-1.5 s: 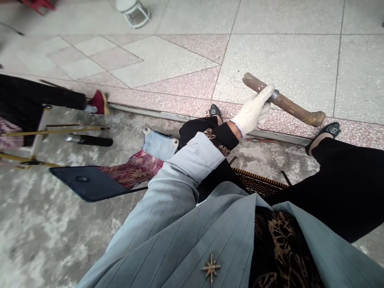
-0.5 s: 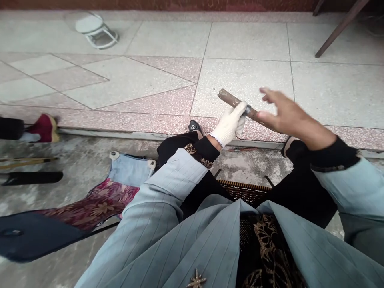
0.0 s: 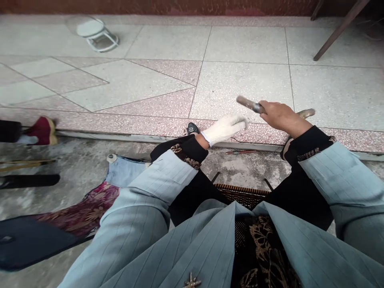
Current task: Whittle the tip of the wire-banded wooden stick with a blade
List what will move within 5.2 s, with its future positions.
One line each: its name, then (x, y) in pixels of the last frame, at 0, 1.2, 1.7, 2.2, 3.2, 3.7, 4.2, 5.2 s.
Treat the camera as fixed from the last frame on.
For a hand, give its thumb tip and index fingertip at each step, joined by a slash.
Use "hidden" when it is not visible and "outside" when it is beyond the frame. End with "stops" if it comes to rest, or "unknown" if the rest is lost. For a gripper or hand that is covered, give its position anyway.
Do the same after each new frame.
wire-banded wooden stick: (269, 110) hidden (264, 109) (255, 123) (256, 115) (262, 121) (259, 102) (258, 111)
left hand: (245, 125)/(245, 130) (242, 128)/(242, 132) (250, 136)/(246, 142) (244, 123)/(244, 127) (236, 117)/(236, 124) (244, 133)/(242, 139) (242, 122)/(241, 129) (246, 124)/(246, 133)

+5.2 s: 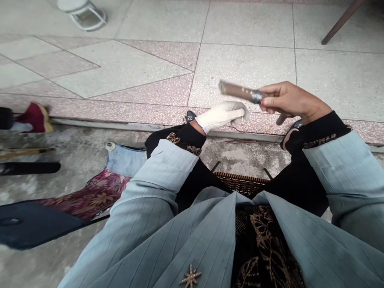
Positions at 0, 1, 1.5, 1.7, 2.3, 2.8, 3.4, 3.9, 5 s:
wire-banded wooden stick: (260, 98) (260, 117) (261, 111) (262, 107) (263, 96) (259, 131) (260, 106) (263, 109) (259, 104)
left hand: (247, 113)/(246, 122) (243, 113)/(242, 120) (248, 123)/(243, 128) (247, 127)/(244, 130) (252, 124)/(247, 130) (247, 124)/(245, 128) (251, 126)/(247, 134) (252, 115)/(252, 121) (254, 131)/(247, 140)
right hand: (256, 105)/(251, 104) (255, 118)/(254, 116) (261, 118)/(259, 119) unknown

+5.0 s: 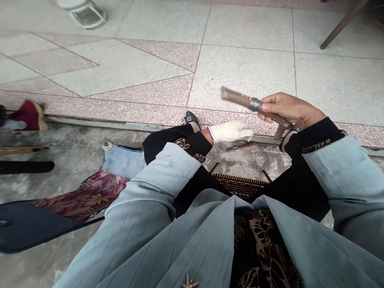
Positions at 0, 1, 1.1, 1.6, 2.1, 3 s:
wire-banded wooden stick: (259, 106) (264, 99) (262, 90) (263, 91) (264, 91) hidden
left hand: (254, 134)/(246, 142) (251, 122)/(246, 134) (252, 127)/(247, 136) (247, 135)/(241, 136) (250, 126)/(246, 133) (244, 129)/(240, 131)
right hand: (253, 110)/(262, 117) (259, 104)/(263, 110) (257, 92)/(263, 102) unknown

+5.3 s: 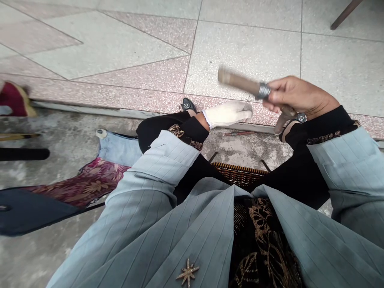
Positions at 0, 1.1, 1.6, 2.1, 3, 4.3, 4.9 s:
wire-banded wooden stick: (267, 94) (268, 88) (268, 120) (264, 93) hidden (270, 84) (269, 106)
left hand: (251, 115)/(247, 123) (251, 115)/(247, 122) (250, 121)/(246, 126) (250, 112)/(245, 119) (244, 105)/(242, 112) (251, 114)/(246, 121) (250, 119)/(247, 123)
right hand: (259, 102)/(263, 105) (261, 96)/(267, 99) (270, 124)/(273, 124) (259, 104)/(264, 105) unknown

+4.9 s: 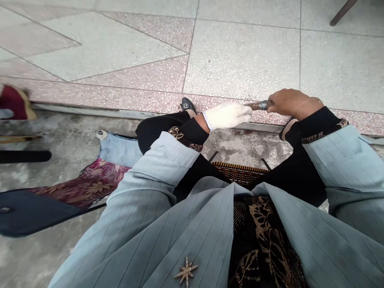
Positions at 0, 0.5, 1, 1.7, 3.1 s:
wire-banded wooden stick: (268, 105) (269, 75) (261, 122) (264, 102) (260, 99)
left hand: (248, 117)/(246, 122) (244, 108)/(242, 114) (244, 113)/(242, 118) (247, 118)/(244, 122) (254, 119)/(248, 126)
right hand: (268, 111)/(271, 110) (260, 90)/(261, 94) (264, 126)/(262, 123) (265, 110)/(267, 110) (256, 109)/(259, 109)

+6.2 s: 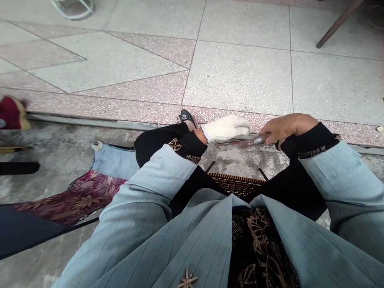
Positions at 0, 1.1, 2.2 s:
wire-banded wooden stick: (263, 138) (263, 113) (272, 90)
left hand: (248, 131)/(243, 135) (250, 115)/(244, 121) (250, 113)/(245, 124)
right hand: (267, 146)/(266, 148) (260, 122)/(264, 124) (266, 94)/(272, 103)

